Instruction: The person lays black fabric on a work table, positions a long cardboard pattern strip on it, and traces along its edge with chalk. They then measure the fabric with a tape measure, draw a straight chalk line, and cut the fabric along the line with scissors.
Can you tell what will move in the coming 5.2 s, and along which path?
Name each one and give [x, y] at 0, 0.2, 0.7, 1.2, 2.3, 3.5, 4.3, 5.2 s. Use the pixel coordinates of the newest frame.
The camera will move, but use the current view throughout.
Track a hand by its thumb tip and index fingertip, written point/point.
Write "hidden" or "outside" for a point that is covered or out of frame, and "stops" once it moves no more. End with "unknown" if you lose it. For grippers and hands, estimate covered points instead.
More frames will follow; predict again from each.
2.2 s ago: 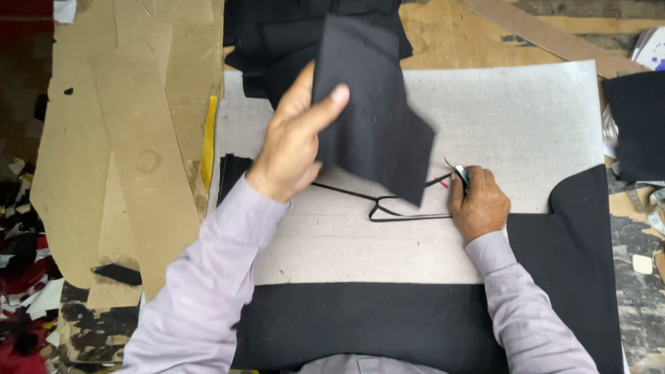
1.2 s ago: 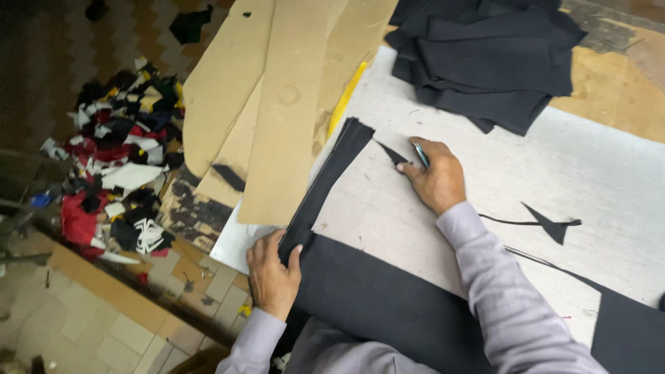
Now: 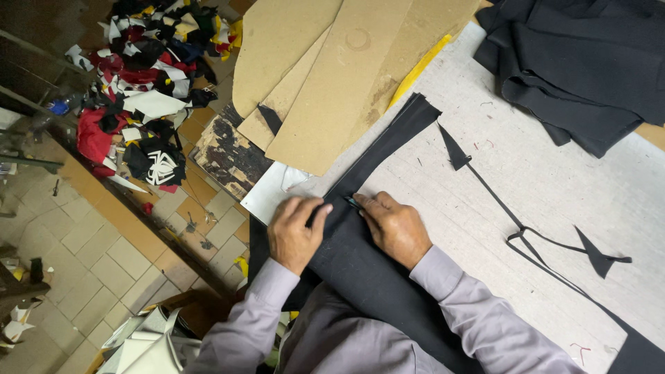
teal-handled cutting knife: [353, 203] [398, 230] [518, 302] outside [636, 368] hidden outside outside
large black fabric sheet: [379, 286] [379, 286] [379, 286] [379, 286] [379, 286] [379, 286] [491, 363] [496, 347]
narrow black fabric offcut: [382, 145] [384, 143] [387, 155] [436, 184] [480, 240] [502, 301] hidden hidden
thin black fabric trimmings: [522, 231] [522, 231] [522, 231] [522, 231] [556, 265] hidden hidden hidden
left hand: [325, 202]/[319, 194] [329, 219]/[323, 211] [342, 210]/[325, 188] [435, 242]/[427, 233] [538, 266]/[538, 251] [425, 279]/[438, 245] [387, 210]/[382, 192] [312, 134]/[303, 128]
right hand: [364, 213]/[355, 195] [352, 208]/[333, 188] [409, 260]/[397, 241] outside/[663, 371] [602, 355]/[650, 350] outside outside outside

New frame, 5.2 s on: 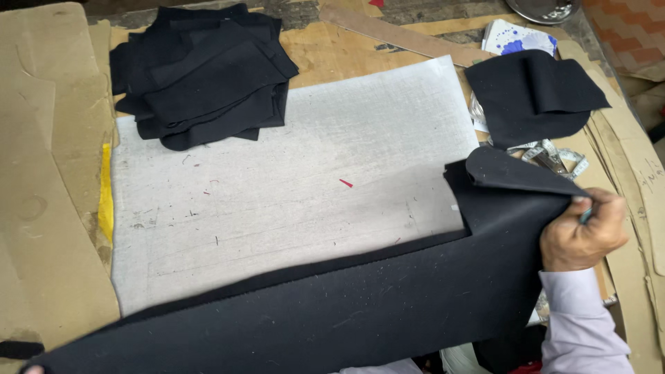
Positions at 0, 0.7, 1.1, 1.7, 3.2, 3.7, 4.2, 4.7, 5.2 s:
teal-handled cutting knife: [586, 215] [501, 273] [524, 352] hidden [488, 149] [444, 144] [491, 152] stops
large black fabric sheet: [322, 317] [305, 273] [303, 280] [303, 277] [302, 279] [293, 283] [310, 269] stops
long cardboard pattern strip: [405, 36] [405, 36] [405, 36] [405, 36] [405, 36] [405, 36] [405, 36] outside outside
left hand: [33, 329]/[23, 333] [142, 272]/[111, 278] [150, 272]/[121, 281] unknown
right hand: [592, 203]/[583, 204] [483, 260]/[508, 257] [506, 322]/[516, 326] [518, 319]/[507, 328] [485, 130]/[492, 135] [443, 138]/[456, 131] [372, 283]/[385, 219] [463, 64]/[454, 24] [451, 14]/outside

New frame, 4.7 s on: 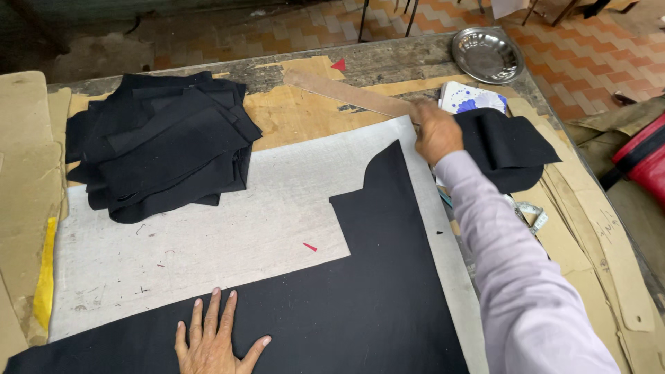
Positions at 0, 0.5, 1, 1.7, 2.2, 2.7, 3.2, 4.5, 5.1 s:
long cardboard pattern strip: [364, 98] [375, 67] [298, 291] [310, 287] [314, 282] [315, 283] [308, 286] [314, 279] [309, 288]
small green triangular piece: hidden hidden hidden [393, 296] [398, 300] [396, 296] [396, 296] [398, 308] outside
left hand: [264, 339]/[232, 297] [266, 336]/[232, 294] [229, 339]/[131, 334] [212, 334]/[201, 309] [212, 334]/[199, 308] [200, 330]/[180, 301] [199, 333]/[193, 310] stops
right hand: [417, 130]/[404, 96] [402, 87]/[397, 46] [366, 290]/[336, 255] [422, 271]/[412, 259] [417, 312]/[407, 306] [419, 268]/[417, 257] [422, 266]/[418, 257] [402, 319]/[392, 303] [419, 269]/[417, 259]

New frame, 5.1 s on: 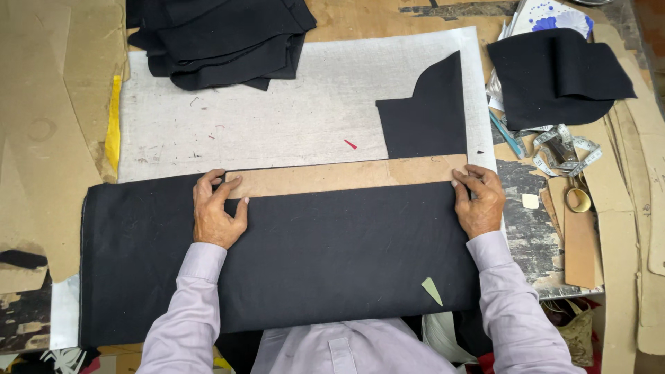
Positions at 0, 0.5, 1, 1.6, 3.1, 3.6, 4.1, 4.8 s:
teal-handled cutting knife: [506, 136] [506, 136] [506, 136] [506, 136] [501, 126] [497, 119] [401, 159] [404, 167]
left hand: [246, 199]/[240, 179] [243, 196]/[225, 176] [242, 197]/[226, 179] [262, 201]/[254, 189] [396, 240]/[385, 172] [395, 240]/[383, 172] [395, 239]/[384, 172] [393, 234]/[384, 169]
right hand: [454, 178]/[454, 168] [456, 178]/[453, 171] [454, 175]/[452, 170] [456, 176]/[454, 168] [511, 142]/[511, 122] [502, 120]/[503, 104] [414, 157]/[403, 151] [431, 162]/[415, 155]

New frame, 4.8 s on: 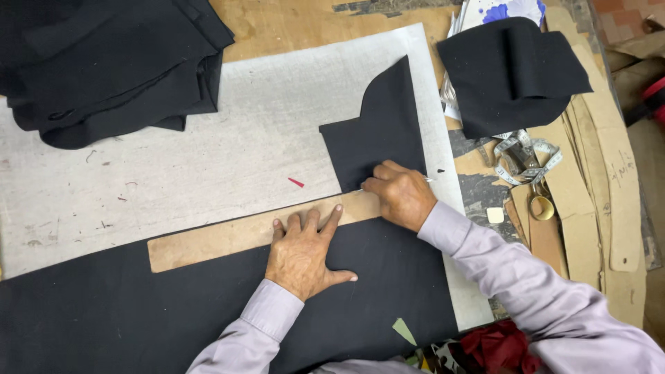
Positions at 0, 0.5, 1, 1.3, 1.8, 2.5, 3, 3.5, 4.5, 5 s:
teal-handled cutting knife: [361, 190] [441, 170] [417, 100] [465, 85] outside outside [449, 355] [469, 355] [362, 244] [384, 243]
large black fabric sheet: [213, 301] [213, 301] [213, 301] [213, 301] [213, 301] [213, 301] [221, 328] [229, 332] [224, 307] [233, 311]
long cardboard pattern strip: [283, 225] [283, 225] [283, 225] [283, 225] [283, 225] [283, 225] [283, 225] [283, 225] [298, 224] [318, 232]
curved black fabric offcut: [379, 130] [379, 130] [374, 128] [440, 26] [405, 33] stops
left hand: [354, 282]/[336, 207] [356, 285]/[339, 207] [353, 283]/[336, 208] [350, 273]/[335, 208] [313, 248]/[320, 215] [304, 239]/[308, 210] [304, 238]/[309, 210] [307, 239]/[310, 212] outside outside
right hand: [387, 190]/[368, 185] [456, 173]/[444, 167] [394, 103]/[417, 96] [436, 92]/[459, 80] outside/[426, 366] outside/[390, 367] [437, 328]/[432, 327] [451, 336]/[447, 339] [360, 252]/[360, 218] [388, 248]/[374, 211]

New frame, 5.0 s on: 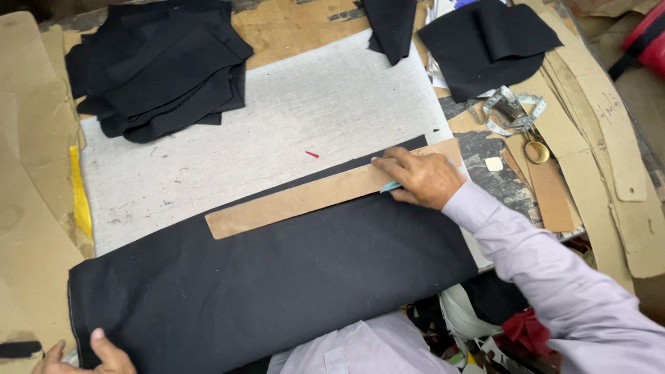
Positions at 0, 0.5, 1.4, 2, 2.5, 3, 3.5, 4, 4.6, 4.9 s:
teal-handled cutting knife: [391, 187] [403, 213] [426, 258] [424, 254] [424, 258] [426, 260] [428, 255] [427, 254] [423, 256] [422, 257]
large black fabric sheet: [270, 265] [269, 247] [269, 247] [269, 247] [269, 247] [269, 247] [290, 258] [278, 261] [264, 265] [260, 268]
long cardboard pattern strip: [335, 189] [422, 201] [418, 253] [425, 250] [427, 251] [415, 245] [399, 236] stops
left hand: [98, 319]/[68, 334] [425, 296]/[413, 235] [358, 262]/[356, 245] [384, 184]/[373, 157] [383, 183]/[373, 158] [310, 215]/[301, 193] [118, 306]/[71, 318] [86, 279]/[74, 294] [81, 269]/[63, 284] [90, 280]/[70, 287]
right hand: [396, 193]/[378, 159] [436, 170]/[412, 165] [409, 269]/[415, 227] [412, 263]/[417, 226] [411, 258]/[419, 230] [410, 254]/[420, 234] [410, 255]/[423, 234] [409, 253]/[422, 234] stops

